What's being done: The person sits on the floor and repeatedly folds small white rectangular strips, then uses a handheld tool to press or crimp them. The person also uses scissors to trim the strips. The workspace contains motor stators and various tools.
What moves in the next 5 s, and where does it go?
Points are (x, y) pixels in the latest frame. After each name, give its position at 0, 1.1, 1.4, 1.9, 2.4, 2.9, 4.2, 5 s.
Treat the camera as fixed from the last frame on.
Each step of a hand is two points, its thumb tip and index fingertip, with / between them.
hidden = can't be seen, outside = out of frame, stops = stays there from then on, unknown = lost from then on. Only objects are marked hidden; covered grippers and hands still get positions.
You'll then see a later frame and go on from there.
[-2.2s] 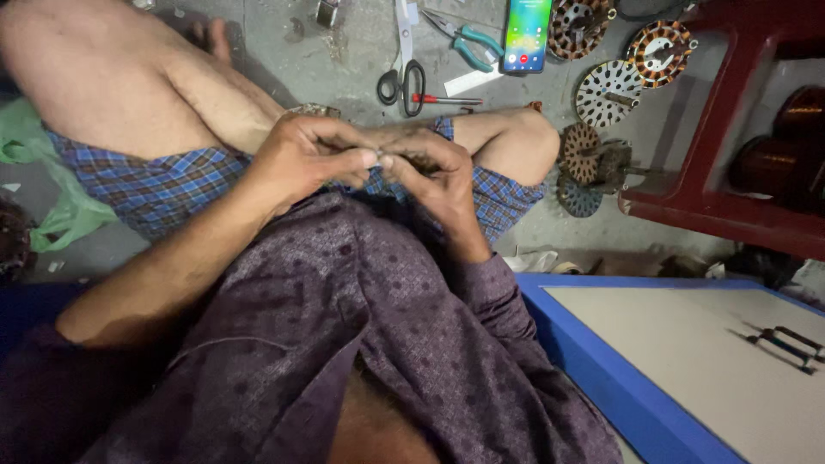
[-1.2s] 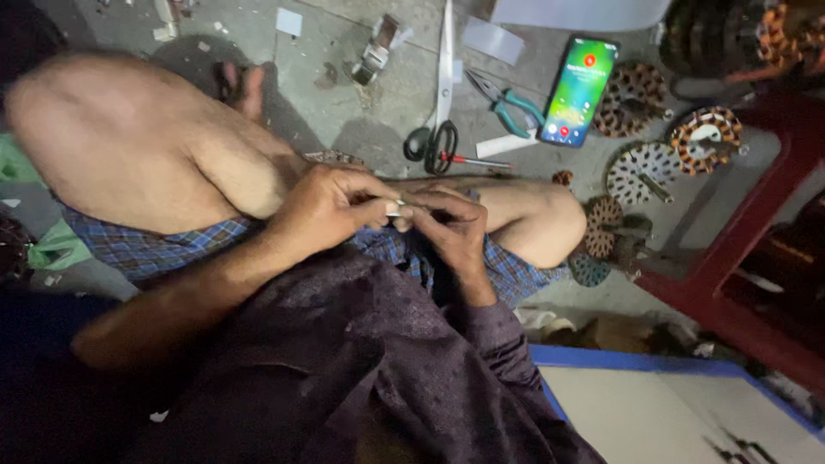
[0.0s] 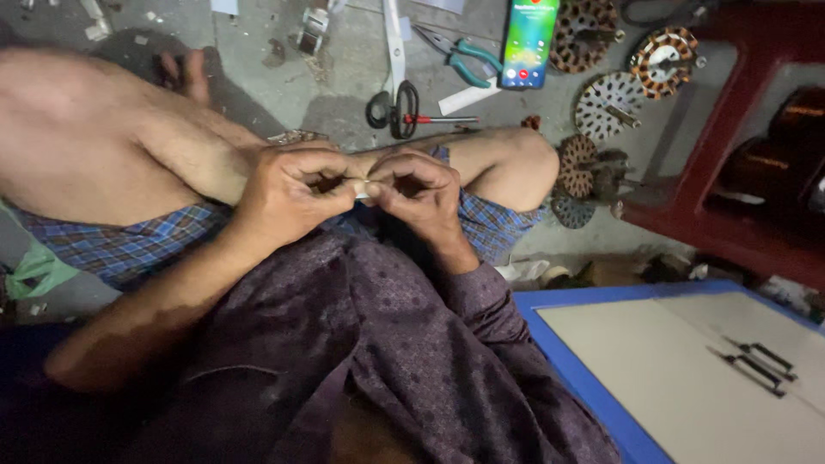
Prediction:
small white strip: (362, 188) (382, 194) (382, 204) (390, 203) (394, 210) (399, 205) (382, 192) (376, 189)
left hand: (361, 186)/(356, 173) (378, 196)/(374, 186) (380, 207)/(376, 197) (379, 206)/(377, 194) (382, 218)/(383, 202) (382, 216)/(386, 202) (363, 190)/(363, 181) (363, 185)/(361, 177)
right hand: (372, 189)/(376, 180) (389, 198)/(395, 189) (389, 201)/(394, 195) (403, 196)/(409, 190) (396, 211)/(403, 198) (405, 205)/(413, 189) (393, 194)/(401, 182) (388, 192)/(393, 181)

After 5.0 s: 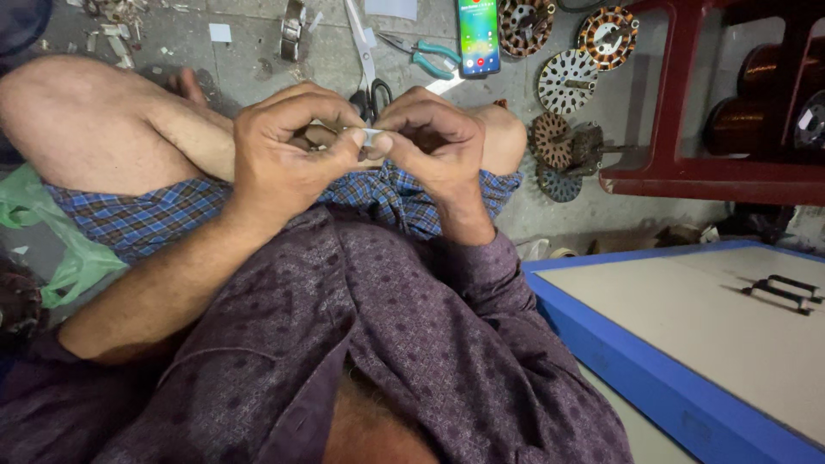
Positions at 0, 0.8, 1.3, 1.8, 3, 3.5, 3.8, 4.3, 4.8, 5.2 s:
small white strip: (370, 135) (369, 134) (326, 74) hidden outside outside outside outside outside outside
teal-handled pliers: (423, 54) (423, 54) (423, 54) hidden outside outside outside outside outside outside
left hand: (357, 131)/(355, 122) (349, 132)/(352, 120) (292, 85)/(289, 79) outside outside outside outside outside outside outside
right hand: (382, 138)/(386, 127) (387, 131)/(393, 122) (443, 95)/(447, 82) (430, 55)/(425, 37) outside outside outside outside outside outside

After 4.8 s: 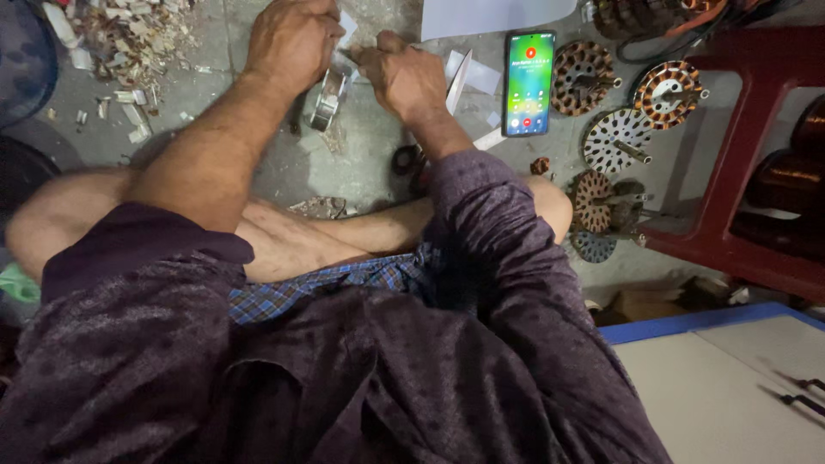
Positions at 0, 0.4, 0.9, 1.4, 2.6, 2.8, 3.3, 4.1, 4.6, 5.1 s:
small white strip: (346, 28) (343, 38) (340, 24) (370, 37) (376, 60) (373, 60) (379, 64) (379, 65) (381, 69) (387, 66)
teal-handled pliers: (360, 59) (391, 46) (394, 27) stops
left hand: (332, 34)/(338, 31) (330, 44)/(345, 22) (323, 29)/outside (357, 29)/(348, 27) (366, 62)/(366, 53) (365, 63)/(365, 54) (373, 60)/(373, 51) (375, 57)/(375, 58) (378, 60)/(373, 52) (383, 57)/(381, 55)
right hand: (363, 65)/(358, 57) (391, 64)/(391, 44) (343, 41)/(360, 18) (377, 60)/(393, 15) (384, 67)/(384, 57) (383, 73)/(382, 58) (390, 69)/(390, 58) (386, 66)/(387, 58) (385, 67)/(388, 59) (393, 60)/(394, 56)

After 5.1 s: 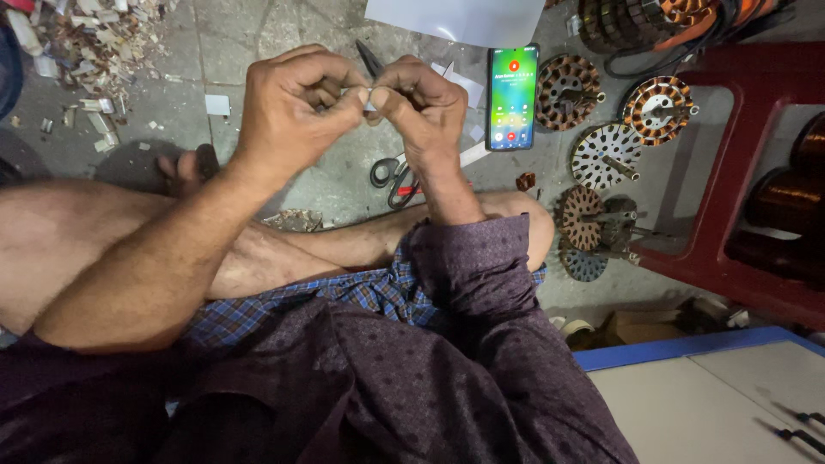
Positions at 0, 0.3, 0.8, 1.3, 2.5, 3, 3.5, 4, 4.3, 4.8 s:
small white strip: (370, 99) (372, 80) (368, 88) (373, 91) (369, 89) (371, 86) (369, 82) (366, 92) (360, 86) (373, 82)
left hand: (365, 91)/(363, 89) (355, 80)/(353, 66) (359, 92)/(360, 77) (365, 93)/(363, 84) (366, 91)/(361, 84) (360, 90)/(357, 78) (359, 84)/(355, 79) (361, 93)/(360, 84) (360, 84)/(355, 78) (354, 79)/(353, 68)
right hand: (377, 92)/(378, 88) (384, 89)/(388, 69) (374, 96)/(377, 81) (378, 94)/(380, 89) (375, 98)/(378, 88) (378, 92)/(379, 83) (377, 92)/(380, 81) (371, 97)/(377, 86) (372, 91)/(374, 85) (391, 76)/(391, 69)

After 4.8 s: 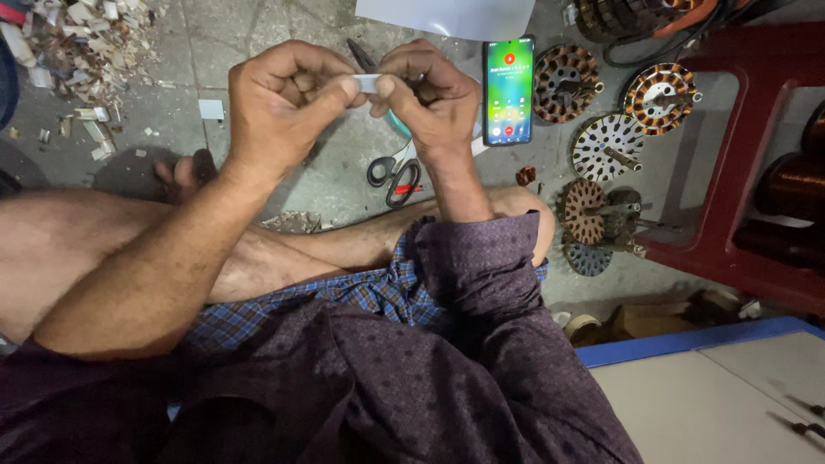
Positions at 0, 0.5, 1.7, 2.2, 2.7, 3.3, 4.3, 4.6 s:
left hand: (347, 82)/(345, 71) (354, 91)/(355, 89) (356, 87)/(353, 81) (356, 91)/(355, 80) (358, 91)/(357, 85) (352, 90)/(351, 84) (354, 92)/(355, 81) (358, 91)/(358, 85)
right hand: (384, 77)/(384, 70) (375, 93)/(374, 89) (370, 95)/(373, 86) (384, 87)/(386, 81) (376, 95)/(375, 84) (381, 94)/(384, 84) (382, 91)/(385, 82) (374, 100)/(379, 86)

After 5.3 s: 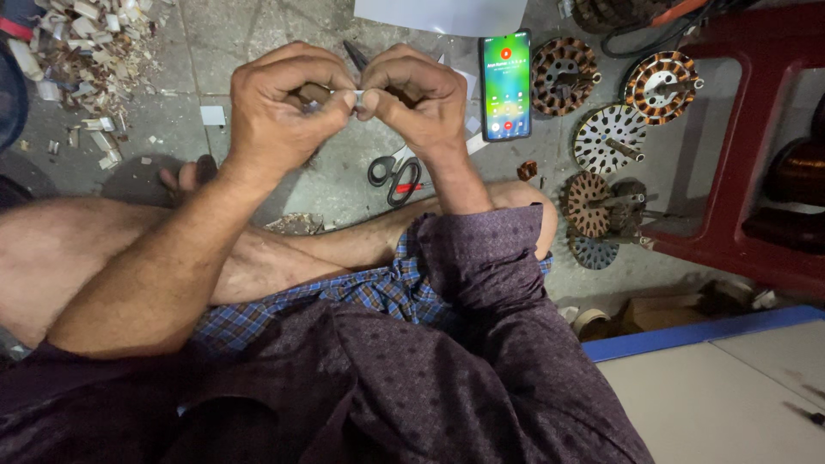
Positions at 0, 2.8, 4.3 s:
small white strip: (358, 95) (326, 72) (380, 134)
teal-handled pliers: (357, 58) (403, 135) (398, 148)
left hand: (349, 93)/(348, 87) (318, 81)/(298, 65) (372, 175)/(375, 152)
right hand: (365, 94)/(367, 88) (421, 143)/(406, 121) (403, 154)/(399, 143)

